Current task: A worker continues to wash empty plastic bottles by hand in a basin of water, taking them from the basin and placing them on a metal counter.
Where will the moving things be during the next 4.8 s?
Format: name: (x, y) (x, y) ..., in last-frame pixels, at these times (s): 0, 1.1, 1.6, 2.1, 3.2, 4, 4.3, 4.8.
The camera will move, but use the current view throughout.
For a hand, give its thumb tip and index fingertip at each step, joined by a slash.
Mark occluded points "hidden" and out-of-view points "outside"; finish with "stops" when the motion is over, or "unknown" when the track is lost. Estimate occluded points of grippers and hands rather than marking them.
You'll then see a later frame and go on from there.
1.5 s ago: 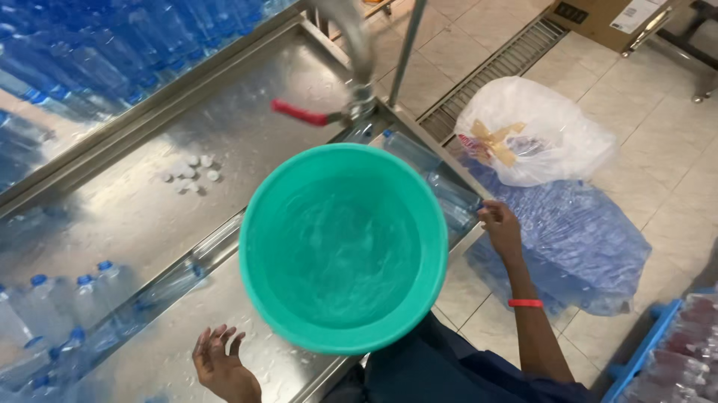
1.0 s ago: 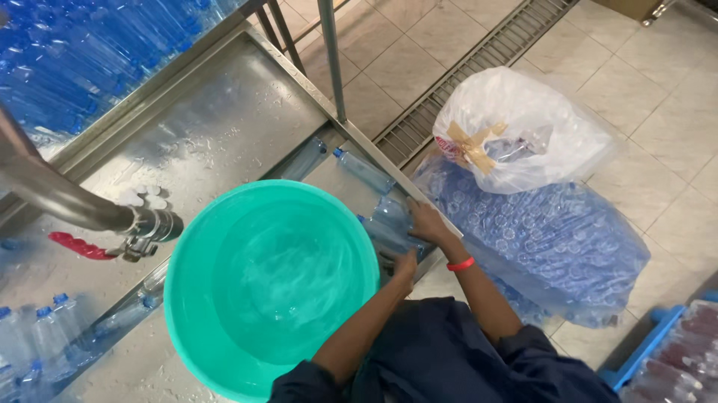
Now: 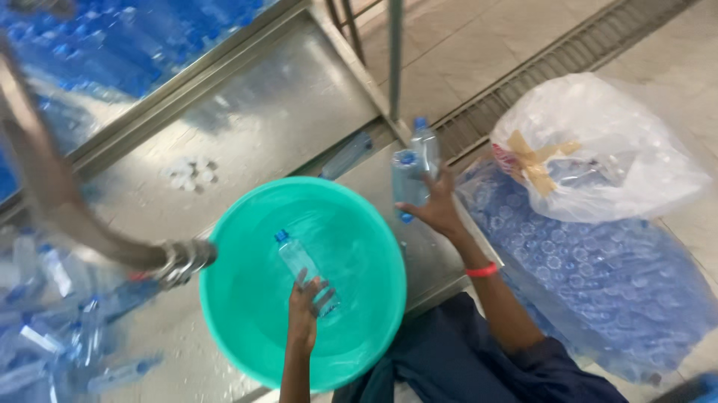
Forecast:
bunch of clear blue plastic bottles: (411, 181) (301, 301) (327, 277) (313, 261) (304, 255) stops
left hand: (316, 287)/(308, 275) (281, 291)/(266, 279) (299, 295)/(301, 276) (320, 265)/(314, 263) (313, 262)/(288, 261) (307, 262)/(285, 265) (311, 264)/(288, 266) (308, 264)/(293, 265)
right hand: (398, 213)/(414, 173) (303, 326)/(291, 334) (338, 275)/(365, 262) (305, 257)/(349, 229) (299, 267)/(331, 229) stops

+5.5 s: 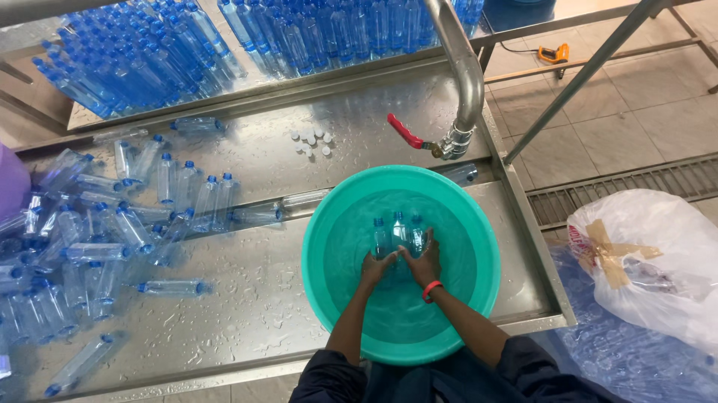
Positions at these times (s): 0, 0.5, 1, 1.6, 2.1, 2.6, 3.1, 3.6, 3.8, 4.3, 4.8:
bunch of clear blue plastic bottles: (398, 241) (399, 242) (393, 247) (408, 289) (400, 285) (399, 293) (406, 311) (410, 313) (414, 319) (427, 327) (431, 322)
left hand: (407, 250)/(381, 246) (407, 254)/(379, 251) (389, 245)/(387, 242) (391, 286)/(404, 290) (390, 260)/(406, 270) (382, 264)/(402, 280) (383, 279)/(401, 300) (384, 298)/(407, 301) (389, 303)/(405, 302) (396, 311)/(397, 304) (397, 313)/(405, 306)
right hand: (394, 246)/(432, 226) (395, 246)/(434, 229) (398, 243)/(417, 223) (402, 290)/(425, 252) (392, 253)/(387, 273) (395, 266)/(389, 286) (409, 275)/(396, 297) (421, 301)/(404, 290) (424, 302)/(406, 300) (444, 320)/(418, 314) (444, 318)/(422, 317)

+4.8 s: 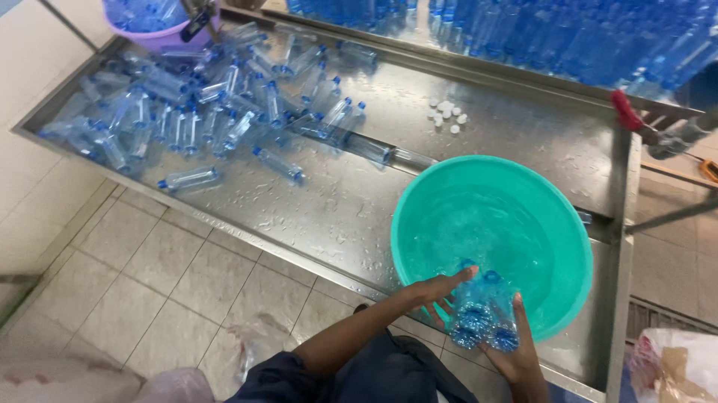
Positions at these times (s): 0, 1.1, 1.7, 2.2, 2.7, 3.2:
bunch of clear blue plastic bottles: (484, 310) (320, 172) (312, 84) (312, 84) hidden hidden
left hand: (474, 275)/(467, 284) (294, 149)/(300, 161) (251, 130)/(252, 128) (321, 195)/(329, 193) (400, 245)/(405, 214) (480, 307)/(495, 273)
right hand: (519, 300)/(486, 296) (321, 147)/(309, 160) (306, 87)/(315, 81) (369, 208)/(372, 201) (460, 278)/(469, 277) outside

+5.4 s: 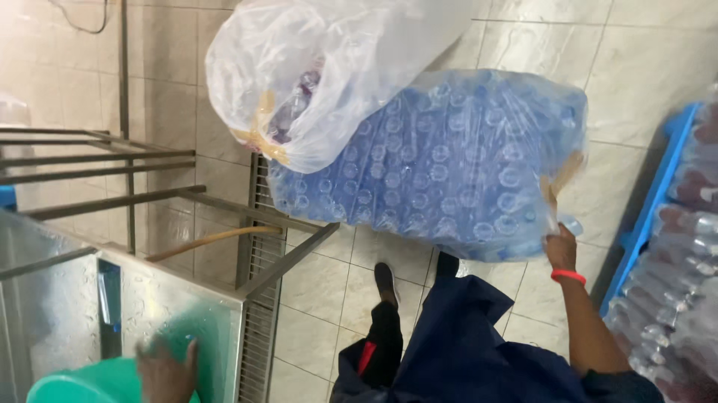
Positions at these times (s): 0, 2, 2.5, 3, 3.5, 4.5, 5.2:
taped plastic bag of blue bottles: (438, 162) hidden outside outside (352, 400) (320, 357) (329, 341)
left hand: (209, 329)/(174, 318) (347, 233)/(347, 222) (356, 318)/(375, 285) outside outside outside outside

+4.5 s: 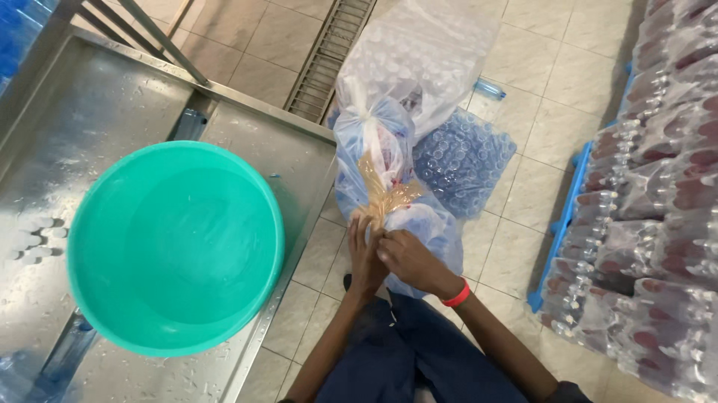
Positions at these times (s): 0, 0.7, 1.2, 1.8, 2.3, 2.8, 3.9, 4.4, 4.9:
taped plastic bag of blue bottles: (393, 196) (400, 194) (430, 206) (432, 243) (418, 245) (383, 272) (411, 218) (424, 223) (425, 235)
left hand: (393, 252)/(386, 230) (407, 234)/(415, 224) (460, 254)/(463, 242) (439, 271)/(435, 263) (421, 259)/(417, 254) (427, 275)/(418, 279) (394, 197)/(378, 159) (398, 184)/(386, 185) (405, 239)/(417, 220)
right hand: (382, 259)/(375, 246) (430, 239)/(432, 217) (499, 227)/(496, 210) (469, 224)/(464, 215) (455, 217)/(446, 201) (420, 211)/(406, 201) (440, 275)/(425, 253) (504, 245)/(495, 229) (520, 223)/(509, 205)

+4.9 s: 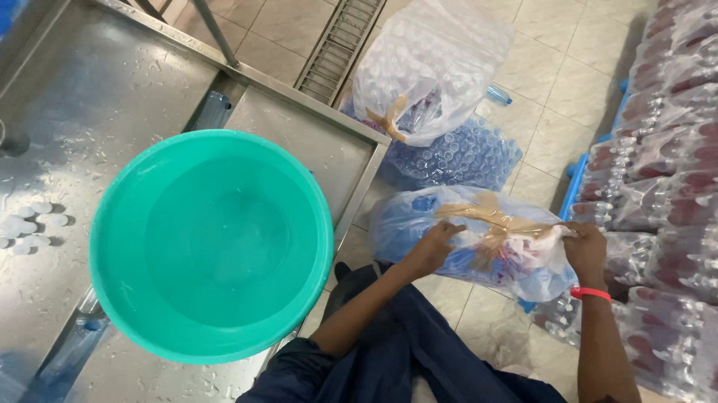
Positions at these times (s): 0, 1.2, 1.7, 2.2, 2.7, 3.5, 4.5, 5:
taped plastic bag of blue bottles: (471, 244) (487, 259) (498, 259) (500, 253) (491, 252) (486, 251) stops
left hand: (458, 249)/(471, 230) (401, 232)/(406, 232) (387, 228)/(388, 223) (420, 253)/(418, 247) (411, 269)/(406, 265) (395, 268)/(395, 265) (431, 279)/(432, 276) (417, 279)/(420, 277)
right hand: (566, 239)/(554, 220) (403, 242)/(419, 241) (468, 275)/(474, 274) (432, 255)/(439, 242) (411, 276)/(427, 272) (520, 272)/(528, 270) (449, 283)/(449, 280) (517, 281)/(515, 279)

